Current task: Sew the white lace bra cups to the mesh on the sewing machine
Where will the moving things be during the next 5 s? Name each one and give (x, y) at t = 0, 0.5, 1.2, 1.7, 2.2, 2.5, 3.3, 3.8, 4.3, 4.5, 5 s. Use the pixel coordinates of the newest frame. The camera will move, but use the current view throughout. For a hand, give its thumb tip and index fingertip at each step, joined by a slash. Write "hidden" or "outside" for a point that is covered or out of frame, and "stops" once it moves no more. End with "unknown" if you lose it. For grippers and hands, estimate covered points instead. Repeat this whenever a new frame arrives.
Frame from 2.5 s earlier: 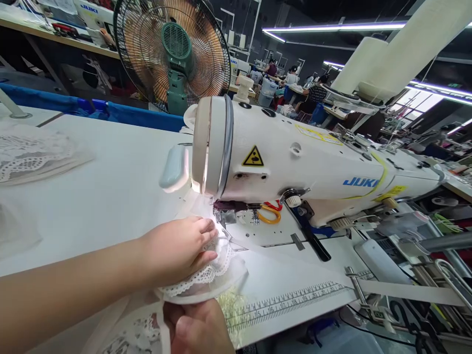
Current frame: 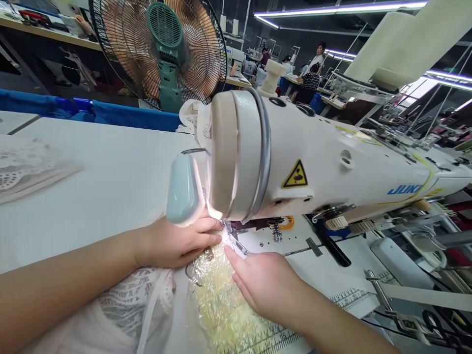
white lace and mesh bra: (151, 280) (156, 267) (161, 307) (188, 281) (189, 295) (193, 297) (195, 290) (198, 288) (200, 270) (213, 268) (211, 251)
left hand: (205, 243)/(222, 244) (203, 224)/(215, 225) (207, 242)/(180, 263) (203, 233)/(189, 243) (208, 250)/(202, 260) (200, 274)/(208, 272) (216, 255)/(221, 239) (217, 253)/(221, 239) (214, 233)/(211, 233) (210, 278)/(216, 262) (200, 262)/(209, 228)
right hand: (239, 280)/(226, 249) (235, 275)/(224, 246) outside/(163, 336) (216, 326)/(216, 276) (221, 340)/(217, 289) (219, 348)/(213, 296) (230, 319)/(220, 284) (229, 316)/(223, 297) (224, 299)/(223, 264) (244, 299)/(230, 266) (252, 286)/(227, 254)

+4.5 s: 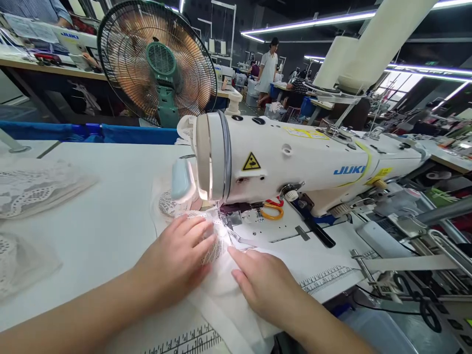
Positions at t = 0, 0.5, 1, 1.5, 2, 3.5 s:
white lace and mesh bra: (210, 251) (209, 240) (206, 232) (209, 235) (208, 231) (206, 218)
left hand: (208, 256)/(213, 246) (200, 249)/(207, 222) (202, 227)/(204, 214) (203, 212)/(204, 205) (224, 281)/(227, 281) (208, 253)/(230, 249)
right hand: (236, 272)/(225, 251) (245, 264)/(224, 242) (244, 270)/(223, 230) (256, 268)/(231, 237) (260, 280)/(245, 280) (253, 267)/(227, 245)

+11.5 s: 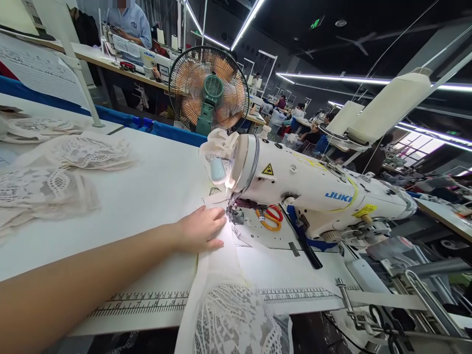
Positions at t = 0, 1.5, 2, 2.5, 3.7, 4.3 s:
white lace and mesh bra: (225, 305) (218, 276) (215, 263) (213, 250) (199, 237) (191, 241)
left hand: (221, 243)/(225, 224) (223, 239)/(221, 242) unknown

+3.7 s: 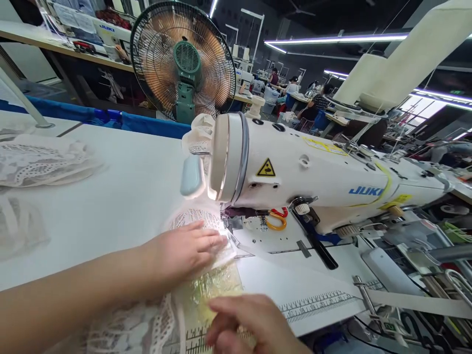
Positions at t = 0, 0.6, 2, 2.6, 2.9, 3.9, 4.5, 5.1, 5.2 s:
white lace and mesh bra: (184, 261) (175, 268) (167, 252) (174, 268) (184, 273) (195, 263) (195, 264) (196, 257) (197, 258)
left hand: (199, 267)/(215, 266) (207, 273)/(224, 275) (200, 223)/(207, 229) (207, 228)/(196, 235) (196, 233)/(192, 239) unknown
right hand: (225, 316)/(209, 293) (248, 276)/(233, 272) (243, 276)/(224, 237) (177, 315)/(175, 298) (223, 283)/(215, 266) (225, 267)/(220, 246) (227, 266)/(221, 243) (223, 255)/(221, 234) (228, 258)/(223, 243)

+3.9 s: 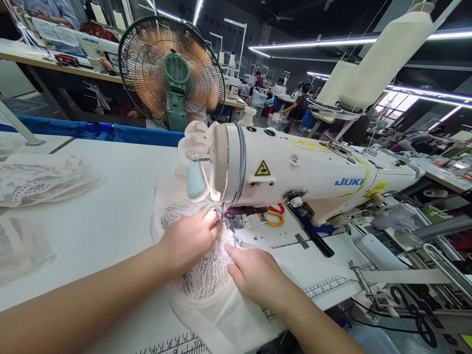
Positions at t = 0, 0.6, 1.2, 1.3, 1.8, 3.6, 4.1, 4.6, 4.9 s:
white lace and mesh bra: (203, 264) (203, 265) (203, 258) (204, 259) (209, 255) (216, 238) (210, 229) (211, 224) (210, 219)
right hand: (232, 265)/(225, 245) (233, 263)/(225, 243) (229, 254)/(224, 234) (234, 256)/(228, 243) (243, 274)/(229, 257) (249, 281)/(238, 262) (254, 283)/(239, 279) (247, 269)/(229, 250) (244, 264)/(227, 240)

